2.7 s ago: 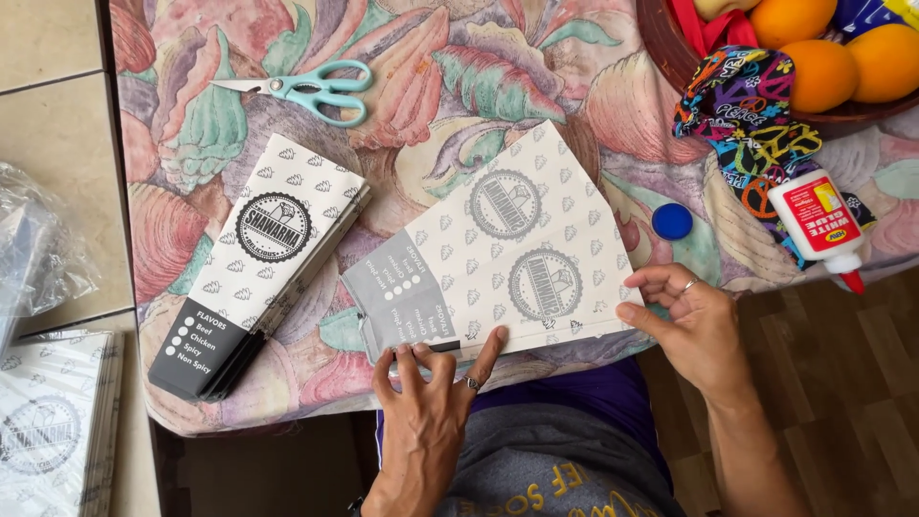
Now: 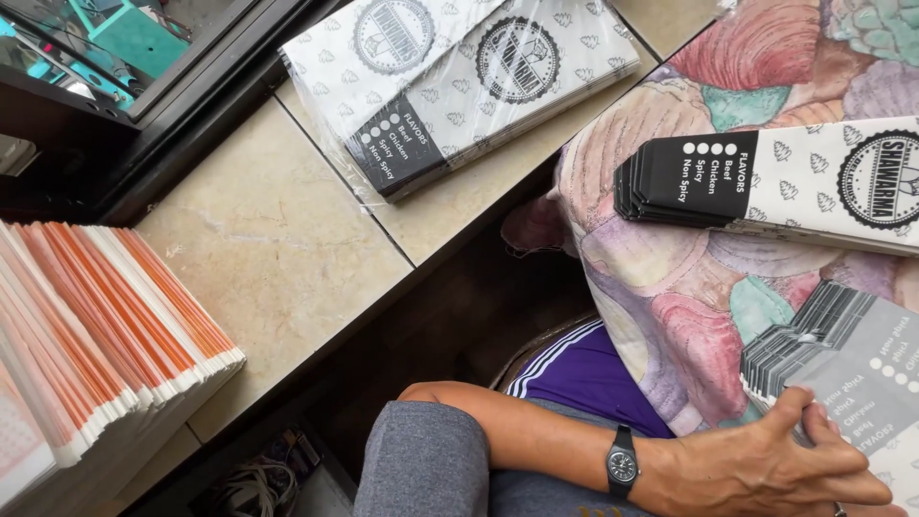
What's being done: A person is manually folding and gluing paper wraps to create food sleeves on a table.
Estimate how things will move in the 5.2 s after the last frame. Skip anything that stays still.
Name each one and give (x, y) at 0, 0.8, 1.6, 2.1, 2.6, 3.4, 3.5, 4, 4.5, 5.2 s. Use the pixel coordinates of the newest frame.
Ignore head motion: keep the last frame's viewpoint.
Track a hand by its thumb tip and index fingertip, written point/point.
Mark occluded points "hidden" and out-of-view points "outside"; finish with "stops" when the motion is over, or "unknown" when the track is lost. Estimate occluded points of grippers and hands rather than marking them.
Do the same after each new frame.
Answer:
blue bottle cap: hidden hidden hidden outside (861, 512) (872, 516) (873, 515) (876, 508) (880, 501) (721, 282)
printed shawarma paper wrap: (869, 376) (890, 387) (896, 396) outside outside outside outside outside outside outside
left hand: (831, 458)/(836, 446) (808, 437)/(835, 451) (813, 449)/(844, 450) (809, 453)/(882, 471) (779, 444)/(876, 495) outside (826, 515)/(848, 490) (844, 496)/(860, 479) outside/(882, 498) (792, 374)/(834, 376)

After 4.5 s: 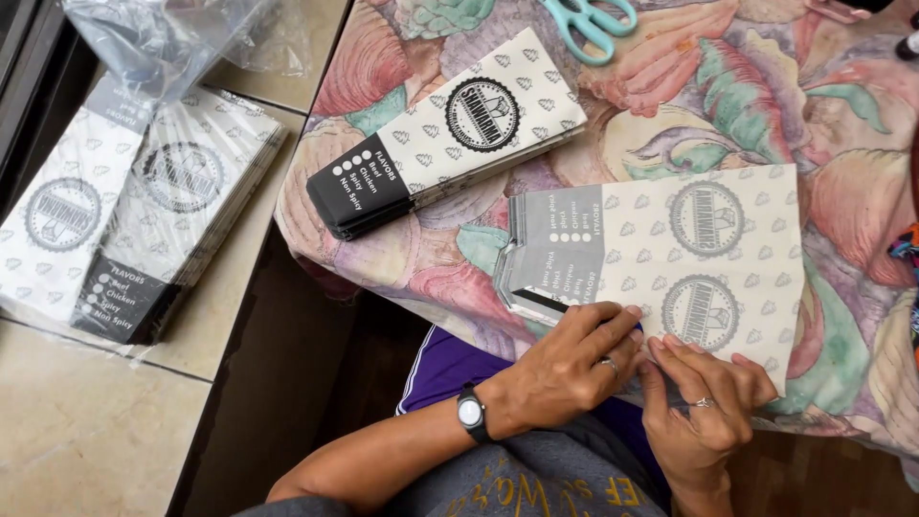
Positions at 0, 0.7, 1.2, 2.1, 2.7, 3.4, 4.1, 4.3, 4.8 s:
blue bottle cap: (635, 330) (462, 239) stops
printed shawarma paper wrap: (661, 261) (671, 264) (663, 262) (686, 286) (696, 265) (668, 271) (671, 287) (667, 292) (669, 298)
left hand: (632, 351)/(627, 328) (522, 281)/(541, 265) (538, 297)/(517, 310) (601, 363)/(613, 344) (625, 369)/(617, 340) (630, 357)/(620, 298) (630, 354)/(620, 301) (588, 315)/(603, 294) (583, 279)/(579, 284)
right hand: (649, 350)/(653, 350) (638, 352)/(655, 338) (647, 348)/(655, 341) (673, 343)/(673, 359) (671, 323)/(673, 339) (686, 182)/(695, 180) (640, 311)/(640, 311) (637, 309)/(635, 309) (698, 349)/(693, 344)

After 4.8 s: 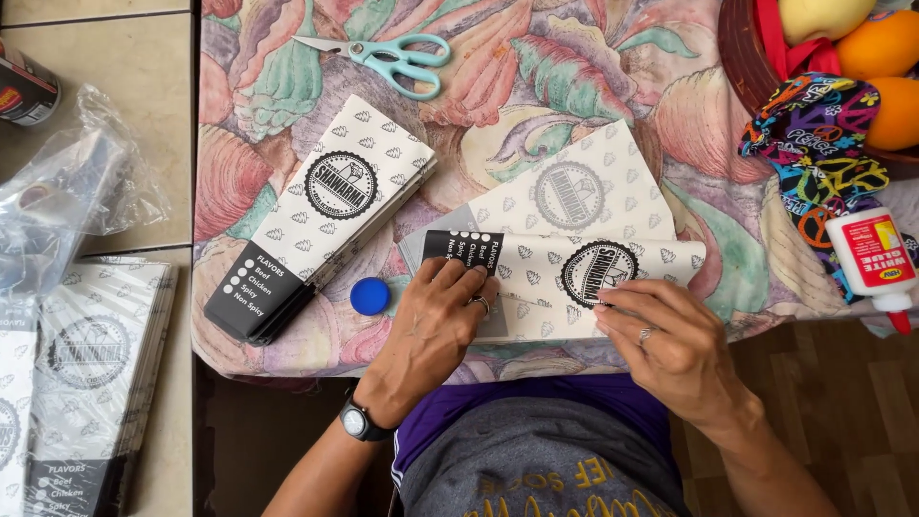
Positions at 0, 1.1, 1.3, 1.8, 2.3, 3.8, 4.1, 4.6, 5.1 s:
blue bottle cap: (370, 296) (370, 296) (370, 296) (370, 296) (370, 296) (532, 230) (645, 239) (459, 250) (594, 240)
left hand: (486, 293)/(485, 298) (488, 292)/(497, 291) (480, 292)/(485, 299) (491, 299)/(521, 295) (568, 364)/(559, 295) (561, 366)/(568, 306) (561, 373)/(570, 309) (560, 367)/(568, 309) (562, 363)/(573, 302)
right hand: (604, 314)/(598, 313) (635, 316)/(635, 317) (643, 316)/(639, 318) (636, 315)/(632, 315) (629, 326)/(613, 315) (536, 253)/(518, 246) (638, 261)/(627, 240) (469, 265)/(448, 248) (593, 260)/(575, 238)

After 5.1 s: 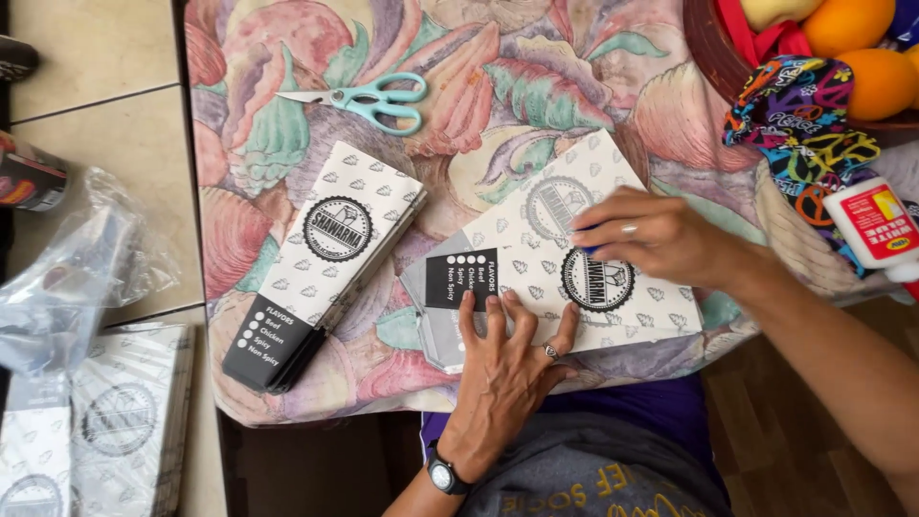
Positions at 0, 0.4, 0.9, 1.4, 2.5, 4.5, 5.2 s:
blue bottle cap: (589, 240) (447, 268) (651, 306) (534, 251) (719, 227) stops
printed shawarma paper wrap: (560, 290) (557, 302) (549, 283) (549, 294) (534, 250) (321, 251) (321, 251)
left hand: (574, 366)/(576, 305) (568, 365)/(568, 308) (566, 358)/(571, 307) (561, 356)/(574, 309) (440, 287)/(488, 250) (396, 486)/(389, 484) (662, 490)/(650, 450)
right hand: (590, 260)/(570, 241) (457, 278)/(440, 266) (653, 317)/(642, 294) (531, 269)/(516, 252) (703, 233)/(712, 211) (602, 342)/(613, 326) (609, 345)/(611, 328)

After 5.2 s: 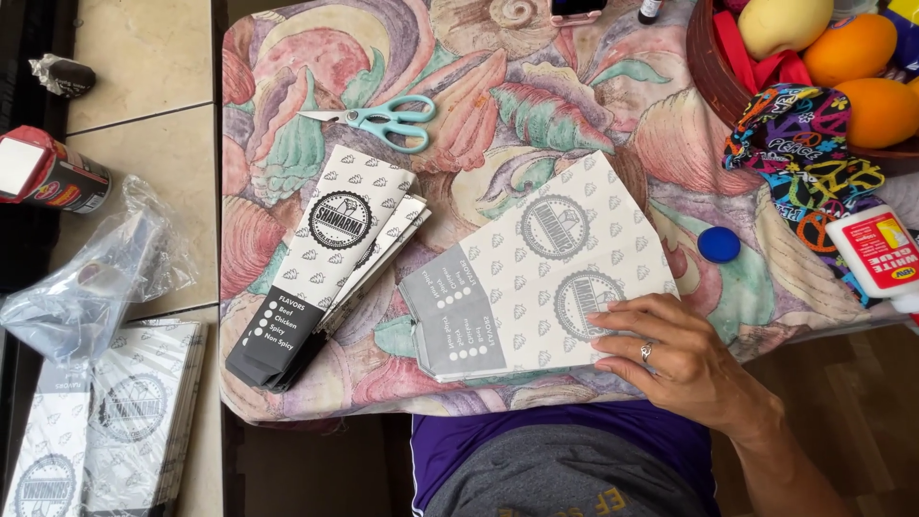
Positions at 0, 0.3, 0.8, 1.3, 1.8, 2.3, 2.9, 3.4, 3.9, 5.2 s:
left hand: (623, 497)/(616, 458) (496, 404)/(454, 341) (450, 377)/(406, 316) (457, 379)/(432, 344) (454, 380)/(431, 343) (459, 378)/(431, 343) (467, 356)/(456, 354) (454, 374)/(444, 360) (447, 363)/(445, 365) (456, 400)/(485, 353)
right hand: (594, 359)/(596, 341) (594, 357)/(593, 339) (652, 355)/(669, 303) (626, 360)/(634, 324) (570, 352)/(575, 342) (572, 346)/(576, 340) (570, 346)/(567, 341) (502, 359)/(507, 358) (520, 352)/(517, 353) (553, 341)/(569, 348)

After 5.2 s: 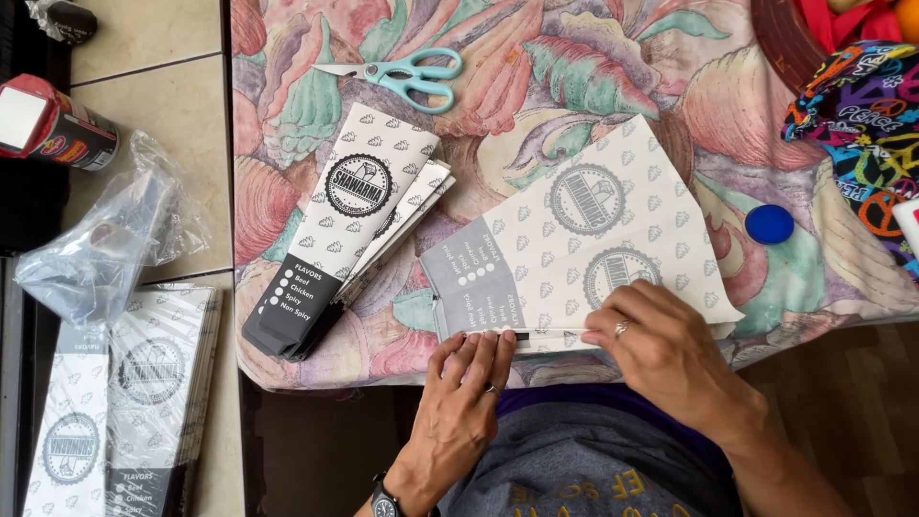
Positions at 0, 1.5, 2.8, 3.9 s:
blue bottle cap: (768, 224) (768, 224) (697, 315) (628, 329)
left hand: (474, 381)/(507, 335) (488, 354)/(582, 325) (490, 363)/(574, 326) (505, 362)/(580, 326)
right hand: (582, 326)/(600, 335) (655, 314)/(671, 315) (676, 336)/(675, 311) (612, 345)/(611, 323)

